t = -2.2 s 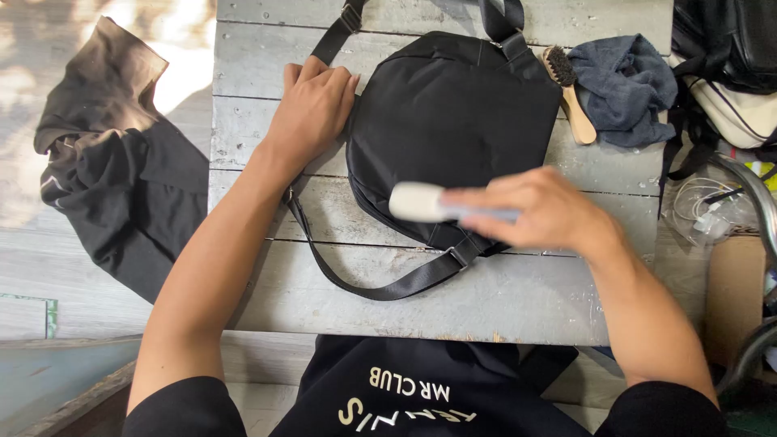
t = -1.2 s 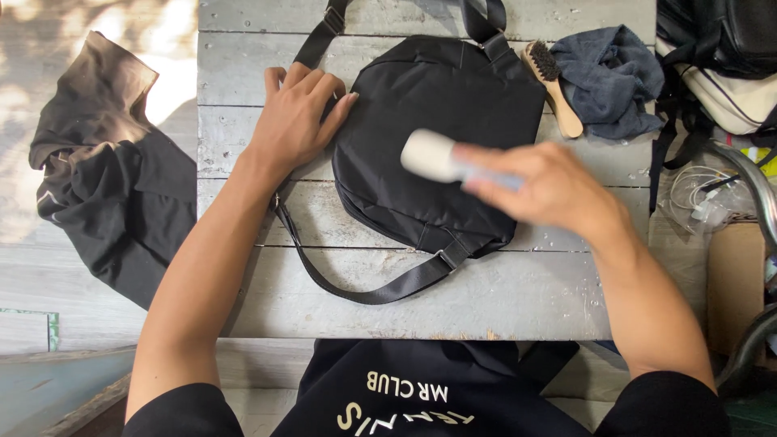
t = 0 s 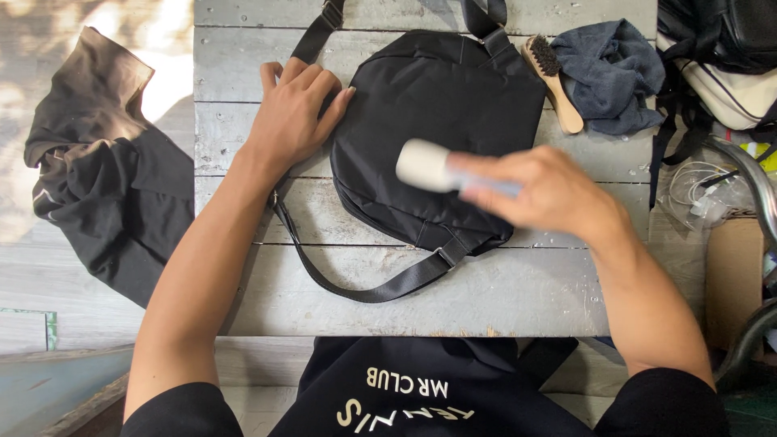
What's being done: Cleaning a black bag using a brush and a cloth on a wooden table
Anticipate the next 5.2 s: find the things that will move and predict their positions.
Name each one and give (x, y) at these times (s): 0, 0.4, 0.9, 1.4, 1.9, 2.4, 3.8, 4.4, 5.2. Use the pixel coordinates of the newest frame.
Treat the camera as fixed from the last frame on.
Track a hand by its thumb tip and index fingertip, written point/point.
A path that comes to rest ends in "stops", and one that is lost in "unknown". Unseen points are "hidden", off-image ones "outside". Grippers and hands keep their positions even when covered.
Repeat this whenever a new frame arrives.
white plastic brush: (460, 175) (501, 122) (514, 113) (492, 204) (530, 216) (530, 158) (557, 79) (566, 155) (550, 162)
wooden brush: (554, 84) (554, 84) (554, 84) (554, 84) (554, 84) (554, 84) (554, 84) (554, 84) (574, 120)
left hand: (350, 93)/(330, 97) (347, 88)/(324, 100) (377, 119)/(382, 83) (385, 136)/(394, 93) stops
right hand: (474, 197)/(452, 166) (508, 151)/(503, 109) (519, 135)/(513, 103) (511, 221)/(477, 199) (549, 234)/(516, 213) (548, 181)/(527, 145) (552, 102)/(571, 85) (544, 177)/(571, 166) (567, 154)/(597, 144)

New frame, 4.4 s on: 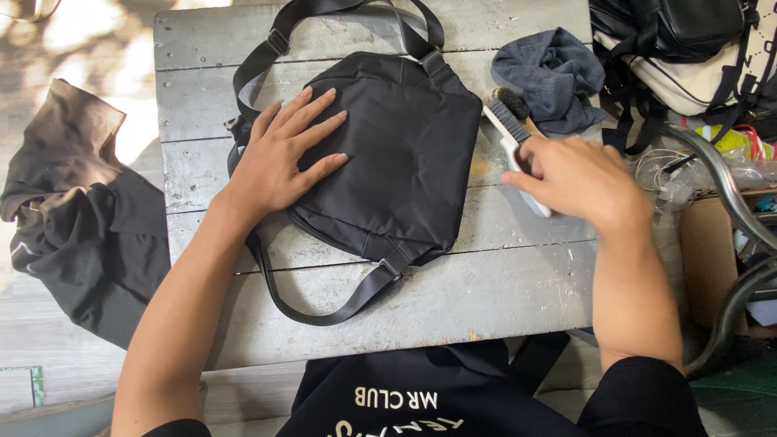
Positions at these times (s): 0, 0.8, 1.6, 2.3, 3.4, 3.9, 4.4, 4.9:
white plastic brush: (518, 158) (498, 163) stops
wooden brush: (520, 114) (522, 125) (488, 99) (417, 140) (499, 97) (505, 107) stops
blue-gray cloth: (550, 80) (550, 80) (550, 80) (550, 80) (550, 80) (550, 80) (532, 69) (527, 64)
left hand: (342, 158)/(347, 114) (338, 159)/(344, 115) (311, 125)/(314, 104) (304, 120)/(301, 91) (298, 112)/(299, 95) (299, 112)/(300, 95) (300, 112)/(298, 95) (296, 105)/(297, 96)
right hand: (500, 180)/(526, 168) (521, 157)/(548, 145) (496, 110)/(495, 76) (435, 150)/(423, 137) (505, 100)/(510, 92) (545, 81)/(563, 84) (528, 76)/(542, 38) (537, 62)/(540, 44)

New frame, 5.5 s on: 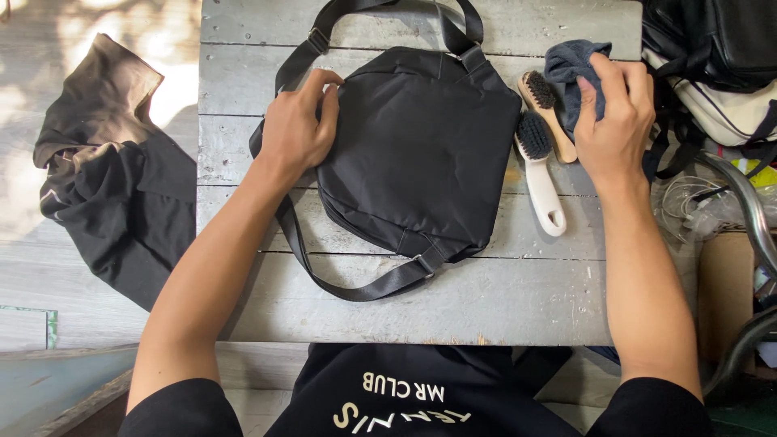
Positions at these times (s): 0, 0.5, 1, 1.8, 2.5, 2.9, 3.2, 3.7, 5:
blue-gray cloth: (577, 81) (572, 82) (572, 78) (561, 78) (344, 211) (368, 174) (428, 87) (436, 159) (434, 219)
left hand: (332, 91)/(337, 85) (329, 91)/(335, 85) (327, 93)/(335, 85) (327, 92)/(333, 82) (326, 95)/(332, 81) (346, 98)/(346, 82) (369, 118)/(345, 86) stops
right hand: (587, 75)/(590, 58) (587, 74)/(593, 56) (589, 71)/(598, 53) (587, 80)/(597, 58) (372, 222)/(341, 221) (383, 195)/(357, 185) (452, 108)/(435, 95) (447, 193)/(433, 174) (461, 234)/(445, 217)

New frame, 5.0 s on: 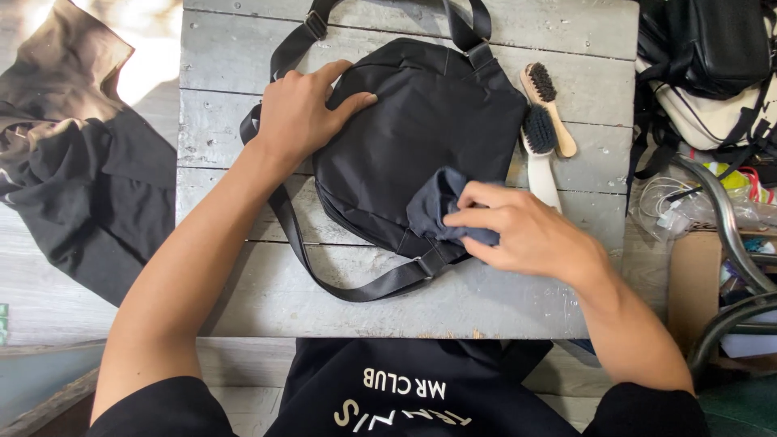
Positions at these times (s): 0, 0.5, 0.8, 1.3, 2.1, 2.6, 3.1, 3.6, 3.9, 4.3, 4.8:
blue-gray cloth: (447, 209) (382, 179) (443, 215) (424, 234) (479, 185) (410, 116) (399, 115) (398, 116) (396, 116) (380, 189) (375, 174)
left hand: (373, 96)/(347, 70) (375, 97)/(351, 71) (372, 97)/(344, 71) (373, 98)/(345, 70) (375, 101)/(349, 74) (360, 102)/(349, 73) (358, 102)/(339, 83) (351, 107)/(334, 78) (325, 97)/(335, 81) (320, 87)/(339, 72) (322, 90)/(339, 76)
right hand: (466, 226)/(449, 209) (386, 221)/(373, 200) (453, 240)/(435, 225) (425, 237)/(441, 239) (469, 169)/(475, 159) (378, 109)/(389, 102) (366, 98)/(367, 91) (365, 101)/(374, 96) (364, 104)/(367, 91) (362, 212)/(365, 197) (351, 178)/(339, 153)

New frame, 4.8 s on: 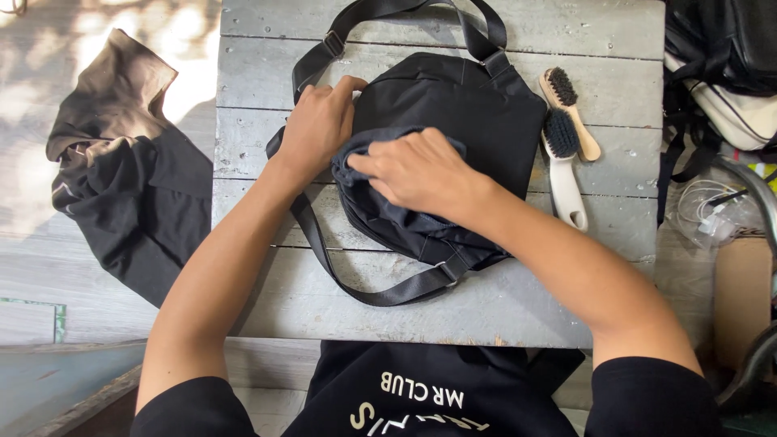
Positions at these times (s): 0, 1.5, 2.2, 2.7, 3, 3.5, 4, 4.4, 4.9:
white plastic brush: (563, 171) (563, 171) (563, 171) (563, 171) (563, 171) (563, 171) (566, 172) (591, 139) (521, 132)
blue-gray cloth: (395, 180) (431, 217) (655, 82) (652, 99) stops
left hand: (344, 102)/(360, 88) (345, 97)/(358, 89) (346, 96)/(361, 89) (349, 96)/(362, 88) (366, 87)/(361, 86) (367, 90)/(361, 92) (366, 92)/(361, 94) (370, 92)/(364, 88) (378, 100)/(367, 90)
right hand: (372, 184)/(360, 161) (429, 235)/(418, 226) (679, 53)/(693, 37) (582, 126)/(612, 156) (557, 184)/(586, 207) (598, 159)/(609, 170) (559, 187)/(594, 213) (587, 149)/(595, 158) (523, 154)/(512, 117)

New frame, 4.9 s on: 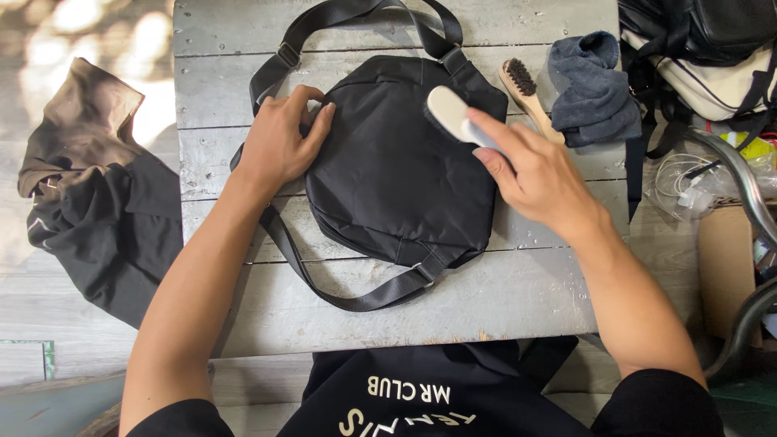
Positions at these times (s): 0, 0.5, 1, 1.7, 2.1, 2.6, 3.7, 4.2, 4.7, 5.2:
black shoulder bag: (406, 160) (405, 160) (405, 160) (405, 161) (379, 151) (380, 149) (380, 148) (381, 149) (401, 162) (401, 162)
white plastic brush: (478, 130) (450, 173) (505, 116) (468, 169) (460, 194) (469, 188) (456, 178) (424, 233) (440, 211) (456, 160)
left hand: (335, 110)/(324, 101) (334, 109)/(323, 100) (335, 110)/(324, 101) (349, 132)/(327, 89) (326, 93)/(312, 59) (349, 106)/(348, 70) (349, 105)/(348, 68) (349, 109)/(347, 71) (369, 133)/(369, 94) (373, 133)/(370, 94)
right hand: (481, 151)/(467, 116) (459, 190)/(442, 167) (505, 140)/(501, 108) (475, 185)/(460, 164) (470, 212)/(448, 183) (481, 208)/(461, 176) (463, 204)/(452, 163) (437, 248)/(409, 219) (452, 227)/(428, 199) (462, 180)/(453, 144)

